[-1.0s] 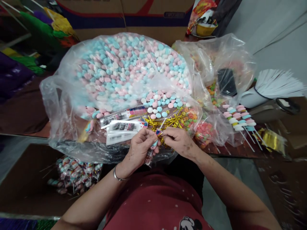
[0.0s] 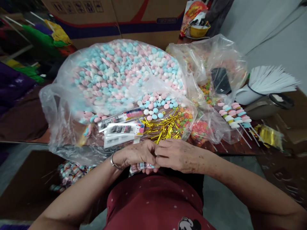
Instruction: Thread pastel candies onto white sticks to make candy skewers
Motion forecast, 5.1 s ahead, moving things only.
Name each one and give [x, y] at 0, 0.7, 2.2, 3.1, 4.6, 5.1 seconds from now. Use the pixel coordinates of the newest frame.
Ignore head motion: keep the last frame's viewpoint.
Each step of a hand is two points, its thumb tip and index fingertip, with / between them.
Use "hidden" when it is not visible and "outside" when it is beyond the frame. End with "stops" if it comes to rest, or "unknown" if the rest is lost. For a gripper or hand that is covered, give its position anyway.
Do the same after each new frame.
clear printed candy wrapper: [123, 130] [123, 130] [123, 130] [130, 128] [158, 155] [161, 155]
left hand: [157, 168]/[159, 169] [158, 142]/[161, 142] unknown
right hand: [158, 164]/[158, 164] [163, 138]/[162, 143] [142, 163]/[139, 170] [144, 169]/[140, 173] [164, 153]/[164, 154] [168, 151]/[168, 157]

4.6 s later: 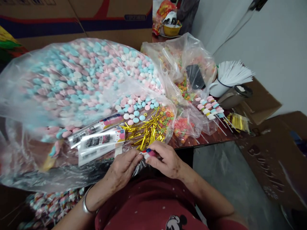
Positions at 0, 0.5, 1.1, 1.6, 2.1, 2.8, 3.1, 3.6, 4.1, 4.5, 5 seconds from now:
pink and white candy skewer: [206, 111] [206, 111] [206, 111] [207, 111] [176, 136] [161, 135] [159, 138] [153, 148] [150, 156] [150, 156] [147, 158]
clear printed candy wrapper: [139, 161] [143, 160] [144, 161] [143, 160] [131, 152] [125, 157] [125, 159] [127, 166] [129, 176] stops
left hand: [140, 156]/[139, 165] [144, 158]/[142, 169] [145, 158]/[146, 162] [145, 156]/[145, 162] [137, 148]/[138, 154] [135, 151]/[134, 156] [133, 150]/[133, 156] [139, 160]/[137, 163] [149, 168]/[146, 166] [147, 171]/[146, 166] [150, 166]/[149, 158]
right hand: [146, 157]/[148, 158] [150, 154]/[153, 160] [208, 128]/[203, 125] [221, 125]/[217, 127] [197, 136]/[192, 135] [186, 135]/[179, 136] [185, 137]/[180, 136] [177, 139]/[171, 140] [171, 141]/[174, 148] [170, 139]/[173, 145] [165, 144]/[170, 151]

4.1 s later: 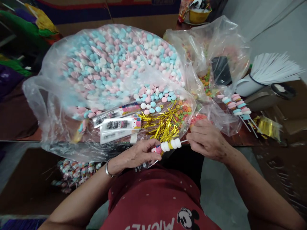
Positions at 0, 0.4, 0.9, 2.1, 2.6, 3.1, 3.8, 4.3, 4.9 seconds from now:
pink and white candy skewer: [165, 147] [165, 147] [161, 148] [157, 156] [154, 160] [156, 165] [152, 163] [152, 160] [151, 164]
clear printed candy wrapper: [146, 161] [146, 161] [145, 163] [141, 168] [148, 166] [146, 173] [144, 170] [143, 167] [144, 170]
left hand: [163, 158]/[160, 156] [161, 160]/[160, 156] [163, 157]/[162, 149] [154, 169]/[149, 164] [163, 170]/[161, 158] [158, 184]/[156, 164] [157, 179]/[154, 170] [159, 174]/[155, 164] [162, 174]/[159, 155]
right hand: [189, 137]/[190, 143] [187, 133]/[189, 140] [182, 138]/[185, 146] [176, 143]/[179, 148] [170, 147]/[176, 154] [174, 149]/[180, 157] [167, 150]/[174, 156] [169, 150]/[175, 156] [167, 152]/[171, 158]

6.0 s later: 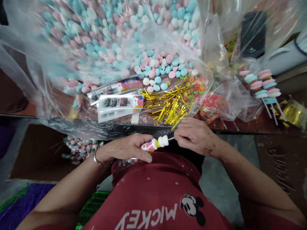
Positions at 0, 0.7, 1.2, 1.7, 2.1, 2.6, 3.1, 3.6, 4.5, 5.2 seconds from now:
pink and white candy skewer: [153, 144] [153, 125] [147, 121] [146, 122] [147, 118] [143, 119] [150, 119] [142, 109] [141, 111] [134, 152]
clear printed candy wrapper: [136, 153] [132, 119] [129, 109] [128, 112] [137, 110] [133, 111] [143, 109] [136, 103] [135, 105] [133, 153]
right hand: [175, 134]/[180, 142] [178, 134]/[176, 142] [170, 134]/[167, 142] [173, 134]/[169, 139] [167, 134]/[163, 137] [164, 137]/[161, 143] [163, 131]/[159, 138] [164, 130]/[159, 134] [159, 130]/[157, 120] [170, 139]/[168, 140]

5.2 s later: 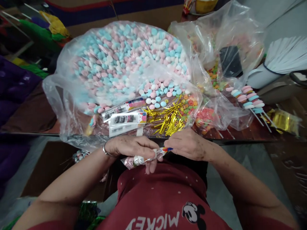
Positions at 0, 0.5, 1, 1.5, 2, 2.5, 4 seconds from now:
pink and white candy skewer: [139, 160] [145, 155] [144, 148] [143, 141] [145, 141] [155, 140] [152, 163]
clear printed candy wrapper: [138, 160] [144, 157] [143, 149] [142, 143] [144, 143] [154, 142] [150, 164]
gold twist tie: hidden hidden hidden hidden [186, 102] [165, 124] hidden
left hand: [158, 154]/[164, 164] [163, 148]/[159, 155] [165, 154]/[163, 159] [149, 131]/[148, 137] [150, 131]/[148, 137] [160, 130]/[159, 134] [171, 168]/[168, 166]
right hand: [169, 148]/[168, 149] [165, 140]/[158, 137] [164, 148]/[169, 155] [180, 113]/[178, 114] [186, 109]/[184, 114] [169, 121]/[166, 125] [167, 158]/[170, 159]

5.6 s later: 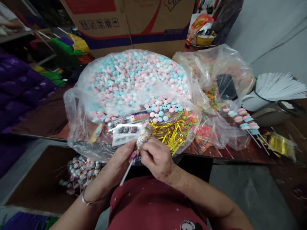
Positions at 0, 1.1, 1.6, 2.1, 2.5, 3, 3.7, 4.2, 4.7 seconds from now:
clear printed candy wrapper: [129, 130] [129, 130] [135, 128] [141, 133] [162, 148] [173, 155] [174, 154] [163, 149] [152, 148]
pink and blue candy skewer: [248, 119] [248, 119] [248, 119] [248, 119] [248, 119] [248, 119] [249, 125] [234, 119] [182, 144]
left hand: [135, 141]/[142, 148] [138, 131]/[132, 132] [138, 130]/[134, 133] [145, 137]/[141, 143] [157, 152]/[157, 155] [164, 157]/[161, 161] [163, 156]/[162, 159] [160, 150]/[159, 155] [155, 148]/[156, 154]
right hand: [143, 149]/[141, 156] [137, 176]/[138, 178] [137, 175]/[138, 177] [158, 143]/[159, 135] [161, 151]/[159, 154] [163, 154]/[170, 162] [259, 138]/[257, 137] [253, 138]/[246, 138] [208, 147]/[203, 146]

